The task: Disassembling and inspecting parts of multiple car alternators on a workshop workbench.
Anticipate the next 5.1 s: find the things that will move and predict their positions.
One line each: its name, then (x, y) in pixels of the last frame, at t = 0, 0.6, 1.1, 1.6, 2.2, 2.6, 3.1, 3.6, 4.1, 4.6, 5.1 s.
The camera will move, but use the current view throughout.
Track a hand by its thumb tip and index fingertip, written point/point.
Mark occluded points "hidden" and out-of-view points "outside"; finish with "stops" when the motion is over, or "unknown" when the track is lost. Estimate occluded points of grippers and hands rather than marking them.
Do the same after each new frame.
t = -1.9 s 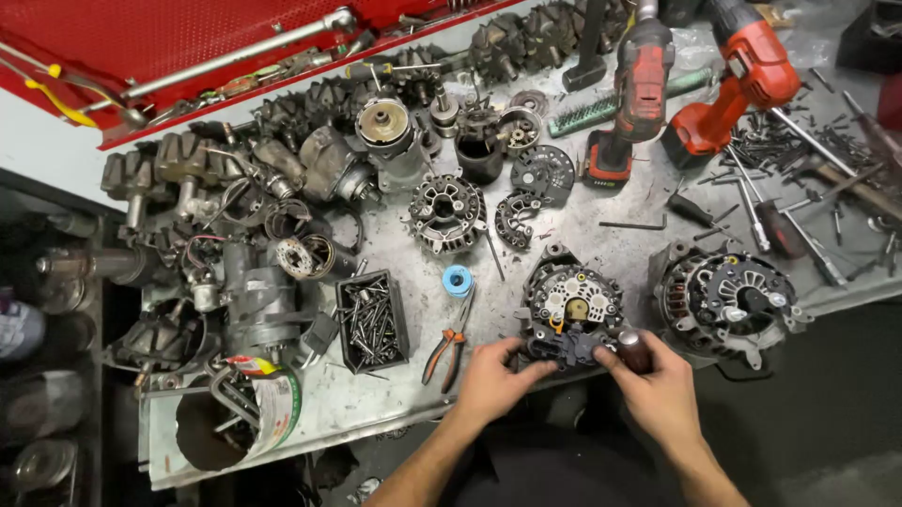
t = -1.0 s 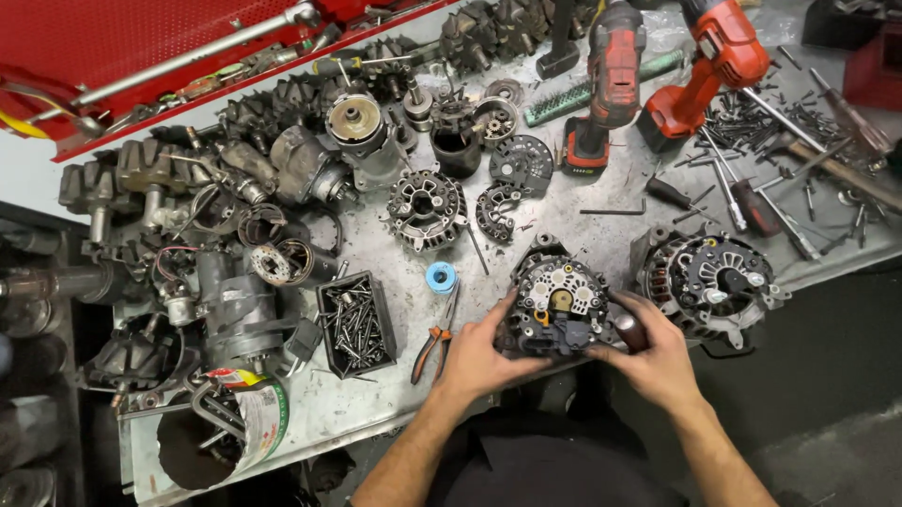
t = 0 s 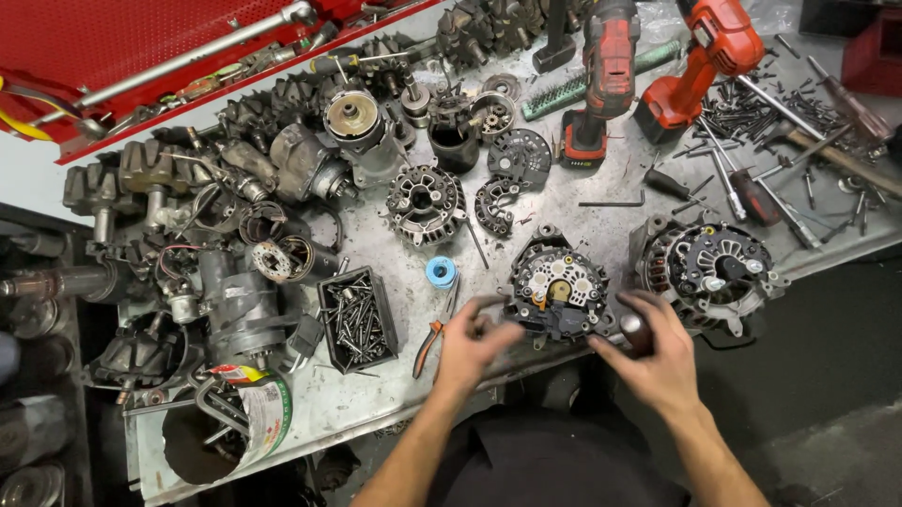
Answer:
long screwdriver with red-brown handle: (633, 332) (583, 411) (599, 419) (662, 355) (645, 334) (638, 315) (662, 316) (671, 324) stops
small metal screws: hidden (503, 387) (523, 406) hidden hidden hidden hidden hidden hidden hidden hidden
left hand: (519, 333)/(507, 300) (432, 338)/(526, 336) (500, 357)/(544, 374) (543, 365)/(511, 292) (556, 351)/(561, 282) stops
right hand: (593, 346)/(622, 298) (538, 432)/(522, 394) (551, 454)/(537, 420) (628, 358)/(640, 342) (612, 333)/(620, 314) (609, 327)/(615, 305) (604, 328)/(611, 310) (601, 331)/(609, 312) (602, 331)/(611, 313) (606, 337)/(609, 309) (605, 342)/(605, 315)

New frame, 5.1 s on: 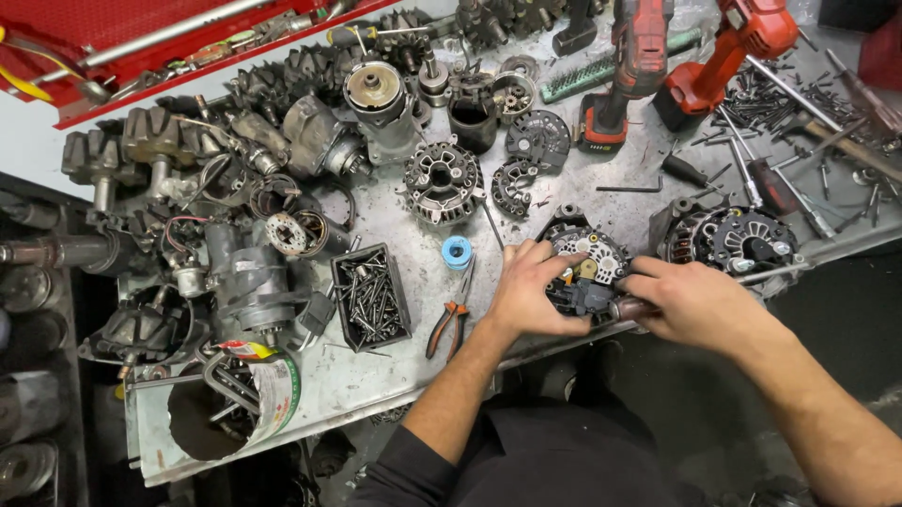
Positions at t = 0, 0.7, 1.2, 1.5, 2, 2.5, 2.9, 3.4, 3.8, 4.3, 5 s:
long screwdriver with red-brown handle: (698, 293) (694, 288) (704, 279) (702, 275) (704, 275) (700, 276) (698, 276) (867, 375) (729, 385) (634, 294) (623, 233)
left hand: (582, 324)/(583, 258) (584, 325)/(583, 257) (583, 323)/(584, 255) (582, 321)/(584, 252) (581, 320)/(583, 252) (582, 321)/(583, 251) (583, 319)/(582, 249) (586, 319)/(581, 252) (593, 319)/(585, 254) (507, 291)/(508, 282) (547, 349)/(573, 345)
right hand: (629, 317)/(629, 290) (631, 314)/(633, 293) (627, 307)/(638, 291) (628, 308)/(634, 291) (629, 308)/(639, 288) (625, 310)/(632, 289) (626, 308)/(633, 288) (783, 356)/(792, 302) (697, 427)/(709, 373) (631, 341)/(621, 308) (577, 402)/(563, 378)

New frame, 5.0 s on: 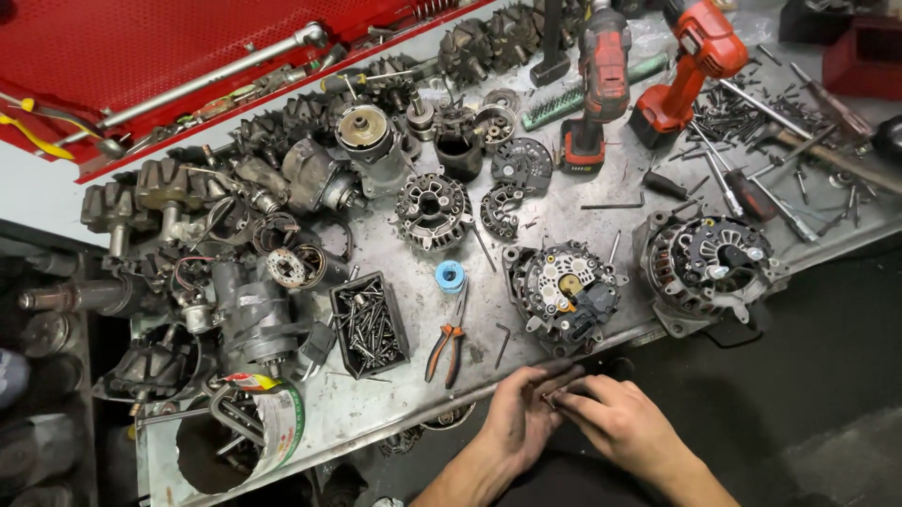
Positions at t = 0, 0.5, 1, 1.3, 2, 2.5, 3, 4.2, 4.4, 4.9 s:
left hand: (540, 369)/(566, 364) (559, 355)/(513, 318) (579, 341)/(548, 298) (576, 339)/(544, 302) (563, 339)/(544, 292) (549, 333)/(523, 294) (536, 361)/(561, 343) (583, 329)/(560, 274) (585, 329)/(556, 272) (584, 322)/(557, 282)
right hand: (572, 422)/(557, 397) (629, 334)/(619, 320) (570, 316)/(560, 296) (571, 312)/(553, 304) (556, 320)/(541, 299) (546, 306)/(553, 286) (584, 395)/(571, 374) (612, 306)/(618, 298) (608, 298)/(615, 296) (605, 300)/(621, 300)

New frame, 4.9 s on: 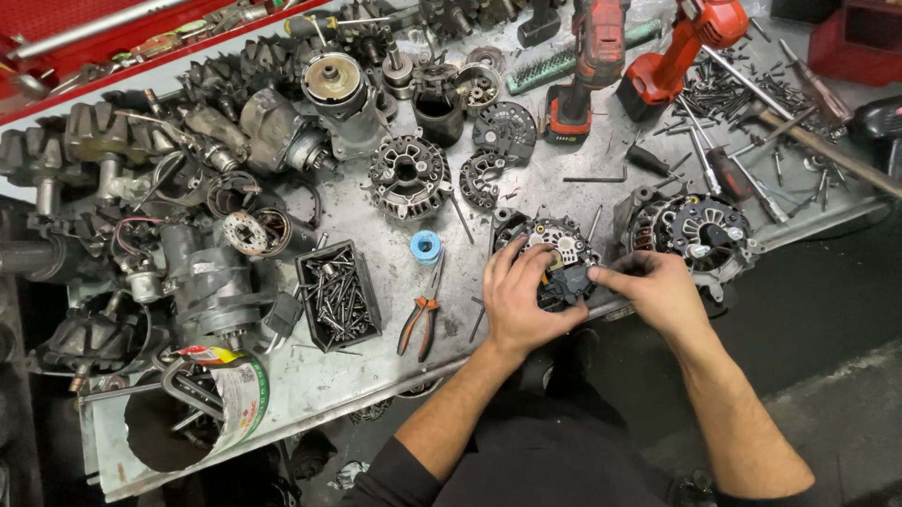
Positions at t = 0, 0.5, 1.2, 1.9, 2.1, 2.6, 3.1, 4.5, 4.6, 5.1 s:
long screwdriver with red-brown handle: (593, 227) (593, 227) (599, 283) (613, 326) (668, 394) (668, 407) (609, 259) (604, 251) (602, 251) (596, 259)
left hand: (576, 298)/(551, 256) (575, 298)/(550, 259) (573, 308)/(553, 254) (577, 308)/(549, 248) (574, 307)/(550, 248) (576, 306)/(548, 246) (579, 306)/(538, 239) (577, 306)/(541, 262) (577, 305)/(541, 267) (580, 303)/(553, 246)
right hand: (595, 275)/(609, 276) (596, 269)/(611, 258) (591, 331)/(590, 308) (603, 372)/(587, 349) (659, 382)/(675, 365) (638, 381)/(614, 397) (598, 246)/(580, 243) (580, 252)/(586, 224) (577, 253)/(584, 225) (570, 260)/(580, 233)

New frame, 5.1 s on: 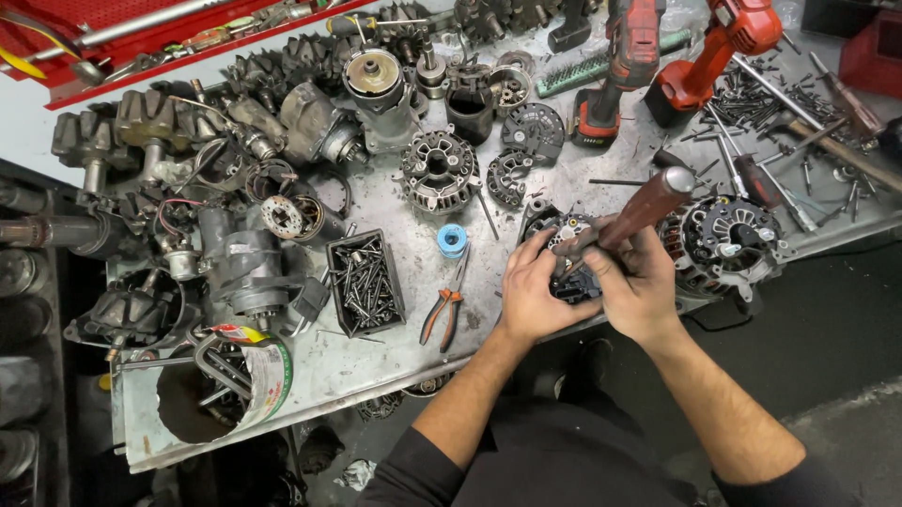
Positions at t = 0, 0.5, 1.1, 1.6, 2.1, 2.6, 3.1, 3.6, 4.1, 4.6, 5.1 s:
long screwdriver with red-brown handle: (620, 230) (601, 243) (607, 246) (618, 260) (608, 228) (606, 229) (621, 222) (622, 223) (617, 224) (628, 246) (639, 235)
left hand: (596, 301)/(571, 244) (596, 301)/(572, 240) (594, 299)/(573, 239) (590, 291)/(568, 236) (608, 281)/(577, 219) (644, 256)/(595, 238) (654, 249)/(623, 222) (659, 255)/(614, 230) (653, 249)/(617, 205) (645, 271)/(617, 224) (647, 265)/(625, 225)
right hand: (589, 256)/(600, 229) (566, 266)/(593, 238) (567, 285)/(574, 275) (566, 286)/(566, 268) (582, 277)/(574, 251) (578, 278)/(589, 264) (586, 273)/(596, 264) (586, 277)/(597, 267) (580, 272)/(595, 254) (583, 279)/(599, 258) (590, 285)/(590, 261)

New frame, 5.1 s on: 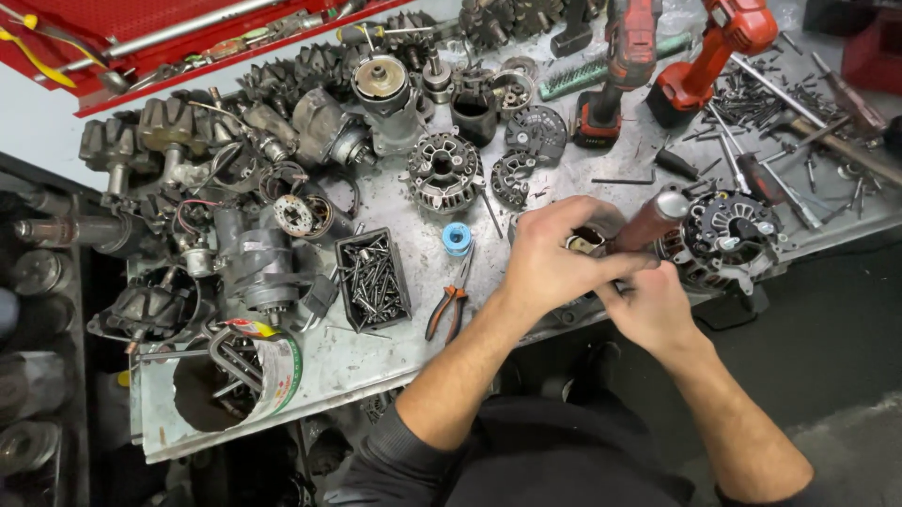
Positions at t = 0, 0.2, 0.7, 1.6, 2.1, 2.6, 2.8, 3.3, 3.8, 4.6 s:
long screwdriver with red-brown handle: (638, 232) (611, 234) (620, 227) (629, 239) (611, 257) (727, 209) (718, 208) (693, 214) (691, 221) (697, 224)
left hand: (644, 260)/(621, 221) (643, 251)/(611, 234) (645, 254)/(610, 231) (656, 269)/(633, 231) (643, 322)/(643, 227) (639, 319)/(610, 240) (608, 298)/(607, 246) (601, 298)/(611, 246) (603, 298)/(612, 248) (608, 296)/(621, 230)
right hand: (593, 283)/(592, 259) (587, 284)/(596, 257) (594, 286)/(609, 286) (594, 284)/(604, 269) (594, 308)/(594, 278) (665, 237)/(671, 221) (662, 234)/(670, 218) (643, 240)/(648, 226) stops

